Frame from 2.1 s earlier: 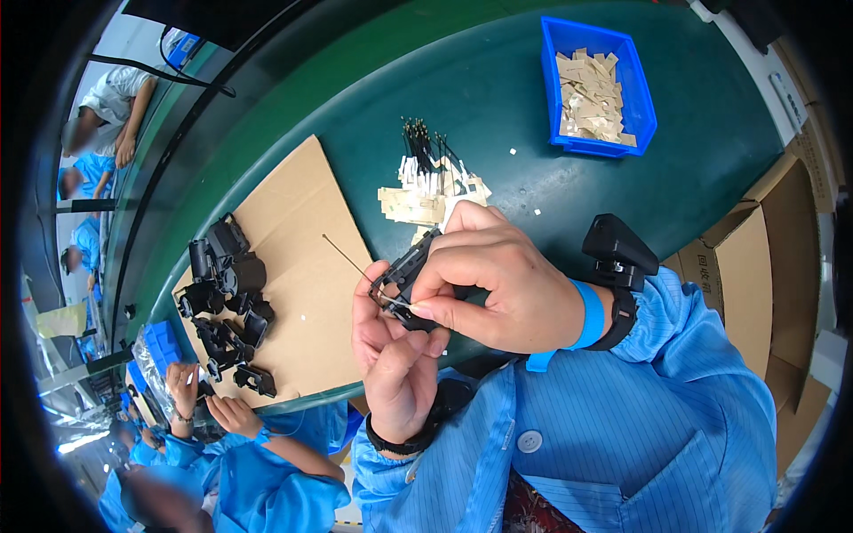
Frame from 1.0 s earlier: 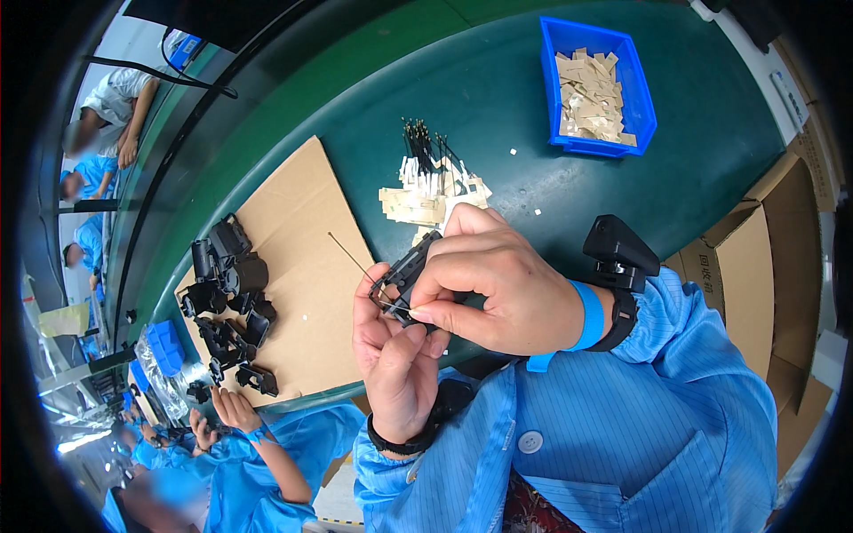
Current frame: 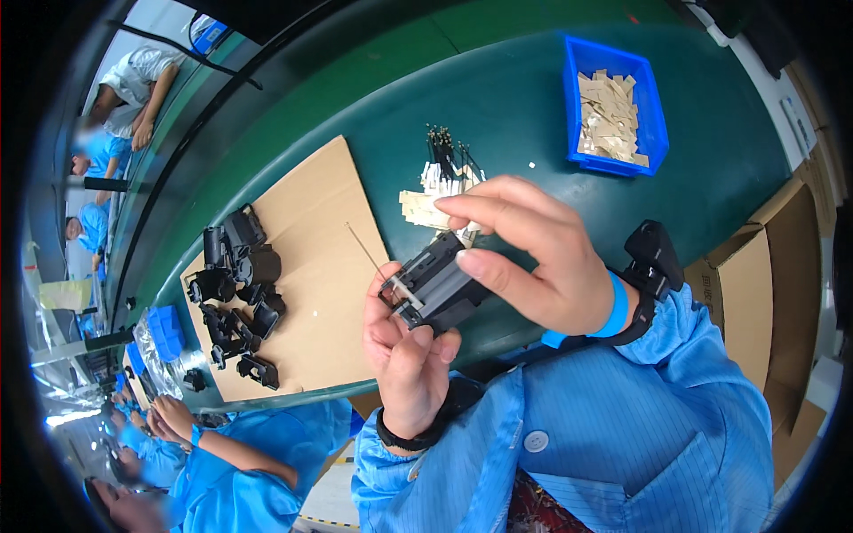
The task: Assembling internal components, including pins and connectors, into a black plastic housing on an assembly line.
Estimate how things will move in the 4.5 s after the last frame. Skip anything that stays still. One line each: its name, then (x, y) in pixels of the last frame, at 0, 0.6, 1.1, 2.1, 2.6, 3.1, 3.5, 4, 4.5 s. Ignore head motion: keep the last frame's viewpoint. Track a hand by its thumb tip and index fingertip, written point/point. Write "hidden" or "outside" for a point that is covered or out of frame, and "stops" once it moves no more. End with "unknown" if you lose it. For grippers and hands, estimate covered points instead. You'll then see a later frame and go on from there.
black plastic housing: (441, 282) (434, 289) (437, 289) (405, 281) (398, 278) (385, 272) (377, 281) (394, 275) (413, 264)
flex antenna with white-sleeved wire: (407, 293) (406, 296) (402, 302) (382, 309) (378, 307) (369, 310) (371, 322) (382, 313) (401, 303)
tan adhesive backing paper: hidden hidden hidden hidden hidden (395, 316) (400, 322) (415, 317) (596, 147)
left hand: (423, 324)/(389, 262) (410, 317)/(394, 266) (407, 316)/(390, 268) (408, 313)/(365, 274) (424, 312)/(365, 272) (398, 332)/(349, 275) (409, 329)/(334, 289) (425, 326)/(345, 279) (419, 324)/(366, 258)
right hand: (463, 268)/(445, 228) (462, 274)/(435, 241) (464, 276)/(435, 242) (447, 315)/(438, 276) (442, 306)/(427, 273) (432, 334)/(415, 331) (419, 322)/(417, 304) (443, 300)/(451, 291) (608, 154)/(615, 142)

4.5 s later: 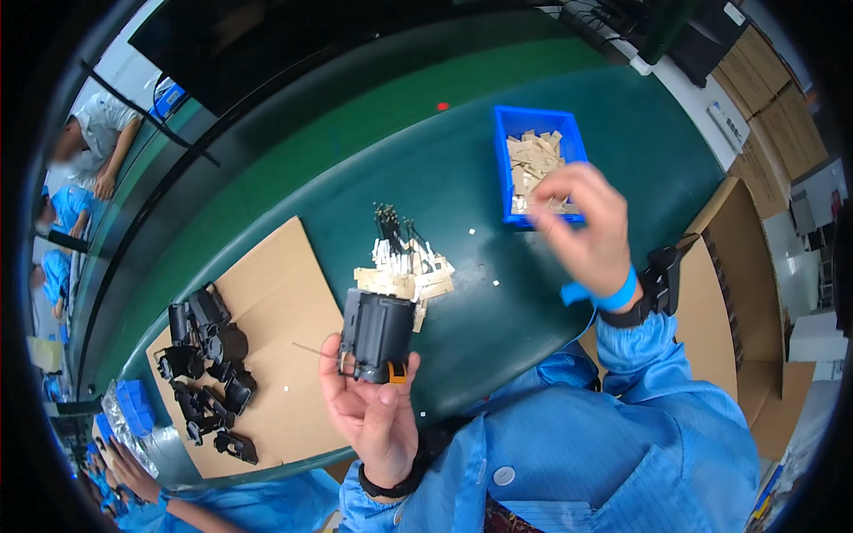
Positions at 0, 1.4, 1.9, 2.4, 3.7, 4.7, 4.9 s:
black plastic housing: (377, 333) (393, 333) (402, 343) (396, 339) (396, 342) (183, 252) (183, 252)
flex antenna with white-sleeved wire: (371, 369) (366, 367) (377, 368) (374, 367) (358, 349) hidden hidden
flex antenna with white-sleeved wire: hidden hidden hidden hidden hidden (416, 276) (412, 293)
left hand: (391, 386)/(332, 331) (409, 379)/(343, 329) (394, 385)/(359, 328) (377, 376)/(354, 325) (361, 348)/(342, 309) (311, 306)/(293, 267) (403, 329)/(392, 294)
right hand: (541, 211)/(545, 199) (402, 374)/(393, 276) (420, 304)/(398, 290) (415, 314)/(402, 287) (408, 316)/(405, 286) (437, 266)/(438, 259) (437, 291)/(437, 283)

